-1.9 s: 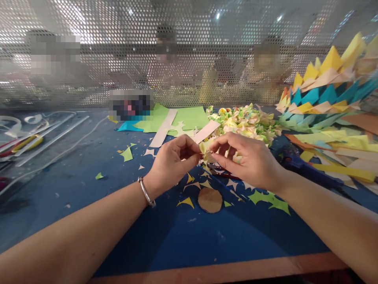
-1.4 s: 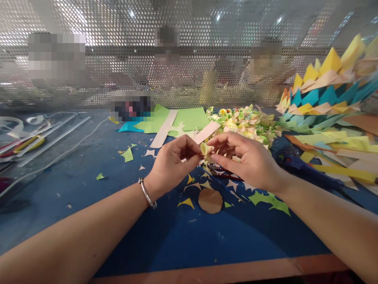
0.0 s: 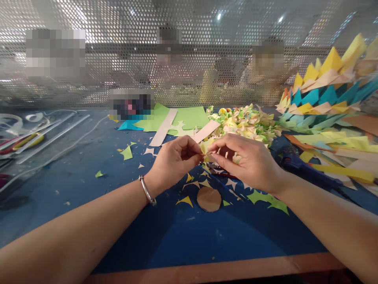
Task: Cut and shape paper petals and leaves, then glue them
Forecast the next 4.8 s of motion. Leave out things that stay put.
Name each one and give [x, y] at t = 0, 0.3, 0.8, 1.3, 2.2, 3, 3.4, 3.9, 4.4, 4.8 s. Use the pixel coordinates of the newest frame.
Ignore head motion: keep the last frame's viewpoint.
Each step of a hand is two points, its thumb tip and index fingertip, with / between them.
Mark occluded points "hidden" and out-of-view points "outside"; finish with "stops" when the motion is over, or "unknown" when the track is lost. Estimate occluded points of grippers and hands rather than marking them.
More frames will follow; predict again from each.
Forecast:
small yellow-green paper flower: [206, 150] [206, 150] [205, 148] [215, 145] hidden hidden hidden hidden hidden hidden
medium peach paper strip: [205, 132] [205, 132] [205, 132] [205, 132] [205, 132] [205, 132] [210, 128] [195, 99] [183, 132] [208, 141]
left hand: [204, 159]/[199, 156] [203, 158]/[199, 154] [202, 152]/[196, 149] [207, 157]/[200, 155] [175, 139]/[179, 137] [189, 146]/[193, 145] [206, 139]/[204, 129] [193, 103]/[194, 104] [183, 136]/[184, 138] [205, 146]/[206, 152]
right hand: [215, 155]/[211, 155] [215, 156]/[210, 150] [210, 156]/[210, 145] [220, 148]/[221, 151] [226, 141]/[227, 145] [214, 169]/[218, 172] [214, 170]/[217, 172] [211, 175]/[217, 177] [206, 180]/[209, 181] [206, 159]/[222, 166]

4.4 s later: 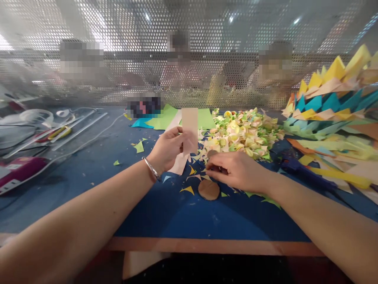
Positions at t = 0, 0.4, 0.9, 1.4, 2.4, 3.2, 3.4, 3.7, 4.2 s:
medium peach paper strip: [190, 130] [210, 138] [223, 131] [223, 132] [232, 137] [235, 124] [223, 133] [200, 134] [186, 124]
short peach paper piece: [179, 165] [179, 165] [179, 165] [173, 163] [163, 159] hidden hidden hidden hidden
small cardboard circle template: [212, 155] [212, 155] [212, 155] [212, 155] [212, 155] [215, 147] [215, 145] [204, 140] [191, 132]
left hand: [189, 134]/[190, 136] [208, 143]/[208, 148] [185, 160]/[180, 155] [176, 155]/[173, 157] [175, 146]/[170, 140] [217, 146]/[213, 145] [214, 141]/[212, 144] [204, 140]/[199, 141] [192, 131]/[186, 132]
right hand: [207, 172]/[210, 174] [208, 154]/[221, 161] [225, 142]/[235, 149] [228, 142]/[237, 148] [236, 144]/[244, 148] [238, 133]/[244, 137] [225, 142]/[233, 147] [217, 161]/[223, 164] [229, 167]/[232, 168]

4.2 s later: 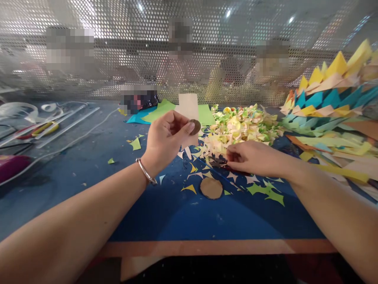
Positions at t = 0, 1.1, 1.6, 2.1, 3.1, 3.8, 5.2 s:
medium peach paper strip: [188, 118] [182, 113] [194, 117] [193, 118] [190, 116] [185, 114] [170, 107]
small cardboard circle template: [194, 127] [184, 120] [194, 128] [193, 129] [191, 126] [187, 125] [173, 116]
dark red scissors: [225, 163] [236, 142] [251, 137] [266, 132] [259, 139] [213, 134] [219, 125]
left hand: [194, 126]/[188, 128] [186, 119]/[182, 120] [194, 129]/[193, 127] [195, 130]/[193, 130] [191, 127]/[191, 127] [187, 124]/[186, 125] [173, 116]/[172, 115]
right hand: [231, 165]/[234, 165] [242, 145]/[246, 148] unknown

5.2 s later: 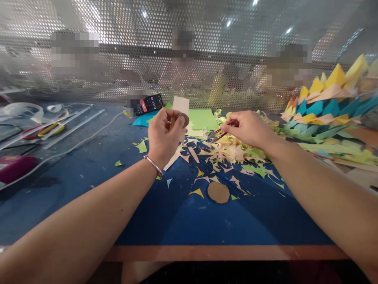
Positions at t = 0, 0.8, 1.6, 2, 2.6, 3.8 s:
medium peach paper strip: [180, 112] [179, 111] [183, 113] [185, 114] [182, 116] [187, 121]
small cardboard circle template: [182, 121] [181, 121] [185, 122] [186, 124] [184, 125] [188, 129]
dark red scissors: [224, 130] [223, 121] [241, 171] [245, 180] stops
pale green paper scrap with cutouts: [199, 133] [199, 133] [199, 133] [199, 133] [197, 134] [238, 114]
left hand: [182, 121]/[182, 119] [180, 121]/[180, 121] [184, 123]/[184, 123] [186, 124]/[185, 124] [182, 125]/[183, 125] [189, 128]/[188, 128]
right hand: [223, 129]/[227, 132] [219, 123]/[220, 126] [233, 168]/[252, 177] [227, 147]/[241, 154] [202, 136]/[200, 135] [250, 119]/[250, 120]

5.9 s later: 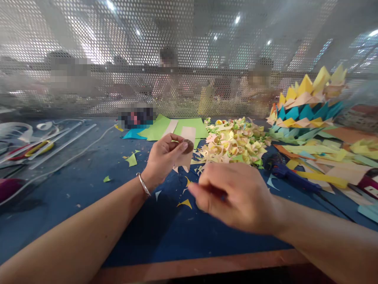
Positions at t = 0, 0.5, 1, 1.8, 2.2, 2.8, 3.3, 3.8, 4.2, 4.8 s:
medium peach paper strip: [187, 145] [205, 152] [198, 159] [200, 162] [188, 186] stops
long peach paper strip: [171, 129] [171, 129] [171, 129] [171, 129] [171, 129] [169, 134] [171, 135] [199, 135] [194, 139] [200, 142]
small cardboard circle template: [187, 146] [202, 160] [198, 163] [203, 158] [206, 157] [204, 159] [204, 160] [206, 157] [205, 159] [204, 161]
left hand: [187, 143]/[184, 143] [205, 158]/[199, 147] [202, 161]/[196, 153] [204, 158]/[201, 152] [175, 155]/[172, 159] [166, 144]/[159, 146] [168, 140]/[165, 139] [201, 140]/[193, 141] [196, 141]/[190, 142] [206, 151]/[209, 154]
right hand: [193, 194]/[212, 203] [205, 157]/[215, 162] [202, 172]/[212, 176] [202, 166]/[205, 161] [208, 157]/[212, 159] [207, 162]/[210, 162] [206, 162]/[210, 162] [207, 157]/[211, 159] [206, 160]/[210, 160] [207, 163]/[208, 157]

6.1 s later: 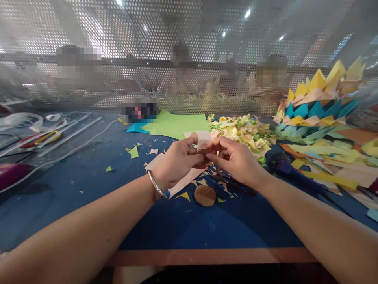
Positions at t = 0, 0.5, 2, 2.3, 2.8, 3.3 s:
small cardboard circle template: [204, 156] [204, 153] [201, 148] [200, 146] [206, 151] [204, 145]
dark red scissors: [232, 183] [232, 183] [234, 182] [232, 172] [221, 158] [218, 155]
left hand: [211, 160]/[211, 147] [211, 153]/[210, 138] [204, 145]/[203, 145] [204, 144]/[202, 144] [209, 148]/[208, 149] [208, 143]/[206, 144]
right hand: [206, 157]/[207, 152] [206, 153]/[213, 147] [231, 180]/[232, 181] [230, 174]/[233, 173] [219, 155]/[225, 156] [212, 149]/[217, 151]

